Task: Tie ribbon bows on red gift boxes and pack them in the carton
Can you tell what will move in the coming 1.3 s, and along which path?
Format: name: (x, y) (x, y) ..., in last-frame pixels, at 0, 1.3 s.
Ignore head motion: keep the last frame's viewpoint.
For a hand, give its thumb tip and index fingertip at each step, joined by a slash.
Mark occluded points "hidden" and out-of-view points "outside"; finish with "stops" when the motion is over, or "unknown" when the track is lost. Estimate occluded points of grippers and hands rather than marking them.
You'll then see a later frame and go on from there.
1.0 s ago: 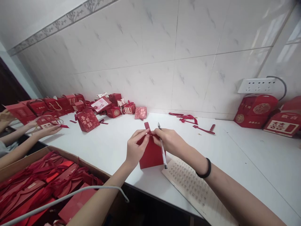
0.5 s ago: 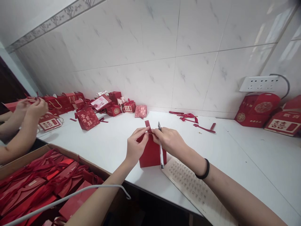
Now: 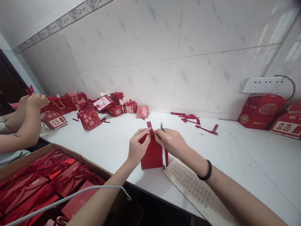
right hand: (156, 134)/(157, 135) (152, 132)/(150, 132)

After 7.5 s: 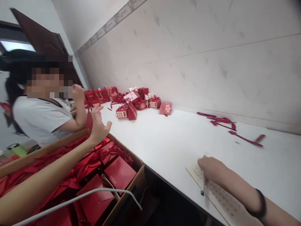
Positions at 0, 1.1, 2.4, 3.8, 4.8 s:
clear pen with black ends: hidden (210, 164) (236, 164) (242, 161) (233, 171)
lined notebook with handwriting: (221, 200) (201, 168) (198, 170) stops
left hand: (110, 122)/(105, 108) (186, 150)/(187, 143) (181, 150)/(186, 145) (181, 151)/(186, 145) (132, 110)/(133, 109)

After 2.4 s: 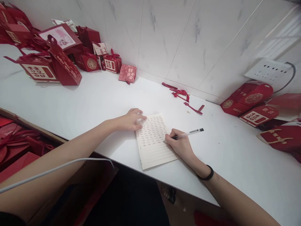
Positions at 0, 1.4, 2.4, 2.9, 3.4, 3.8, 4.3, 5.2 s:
red patterned gift box with ribbon loop: (65, 67) (65, 67) (58, 69) (90, 90) (118, 132) (116, 141) (118, 139) (120, 141)
clear pen with black ends: (186, 134) (190, 131) (182, 139) (180, 139) (140, 122) (138, 137) (137, 134) (148, 127)
left hand: (140, 126)/(146, 119) (139, 127)/(145, 120) (59, 67)/(62, 65) (75, 81)/(62, 82) (111, 116)/(105, 108) (117, 111)/(117, 112) (114, 117)/(128, 109) (117, 116)/(123, 109)
right hand: (166, 136)/(176, 141) (170, 130)/(178, 137) (164, 125)/(163, 135) (164, 125)/(164, 135) (128, 104)/(129, 99) (125, 117)/(127, 118) (126, 118)/(128, 116) (126, 116)/(134, 119)

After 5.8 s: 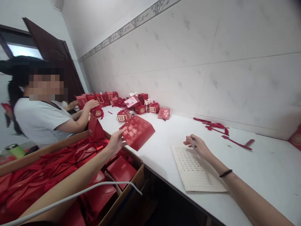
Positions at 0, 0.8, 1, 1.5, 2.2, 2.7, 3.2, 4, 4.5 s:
red patterned gift box with ribbon loop: (138, 132) (58, 134) (69, 132) (81, 129) hidden hidden hidden hidden hidden
clear pen with black ends: (193, 143) (190, 154) (190, 154) (190, 154) (188, 153) (239, 161) (237, 162) (233, 168) (231, 167)
left hand: (127, 130)/(129, 130) (49, 138)/(45, 139) (64, 133)/(57, 135) (88, 130)/(77, 126) (112, 123)/(105, 114) (184, 153)/(185, 150) (183, 158)/(183, 150) (183, 162)/(185, 152) (183, 162)/(185, 152)
right hand: (185, 135)/(188, 142) (183, 147)/(186, 150) (183, 147)/(187, 150) (184, 148)/(187, 150) (185, 145)/(186, 147) (218, 145)/(209, 152) (211, 152)/(217, 163) (209, 164)/(220, 171) (210, 165)/(220, 172)

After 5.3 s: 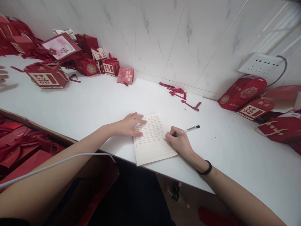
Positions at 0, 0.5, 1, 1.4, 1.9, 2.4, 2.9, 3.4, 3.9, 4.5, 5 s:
red patterned gift box with ribbon loop: (126, 76) (126, 76) (126, 76) (126, 76) (126, 76) (126, 76) (126, 76) (129, 80) (138, 124) (140, 134) (141, 133)
clear pen with black ends: (184, 132) (185, 131) (197, 124) (192, 129) (185, 131) (181, 134) (180, 136) (177, 131) (182, 127) (160, 131) (166, 126)
right hand: (168, 134)/(176, 137) (168, 134)/(176, 137) (184, 114)/(178, 121) (175, 119)/(172, 123) (170, 120)/(169, 127) (168, 120)/(165, 129) (166, 120)/(164, 131) (166, 120)/(165, 128) (165, 109)/(165, 112) (146, 116)/(149, 120) (149, 114)/(152, 120)

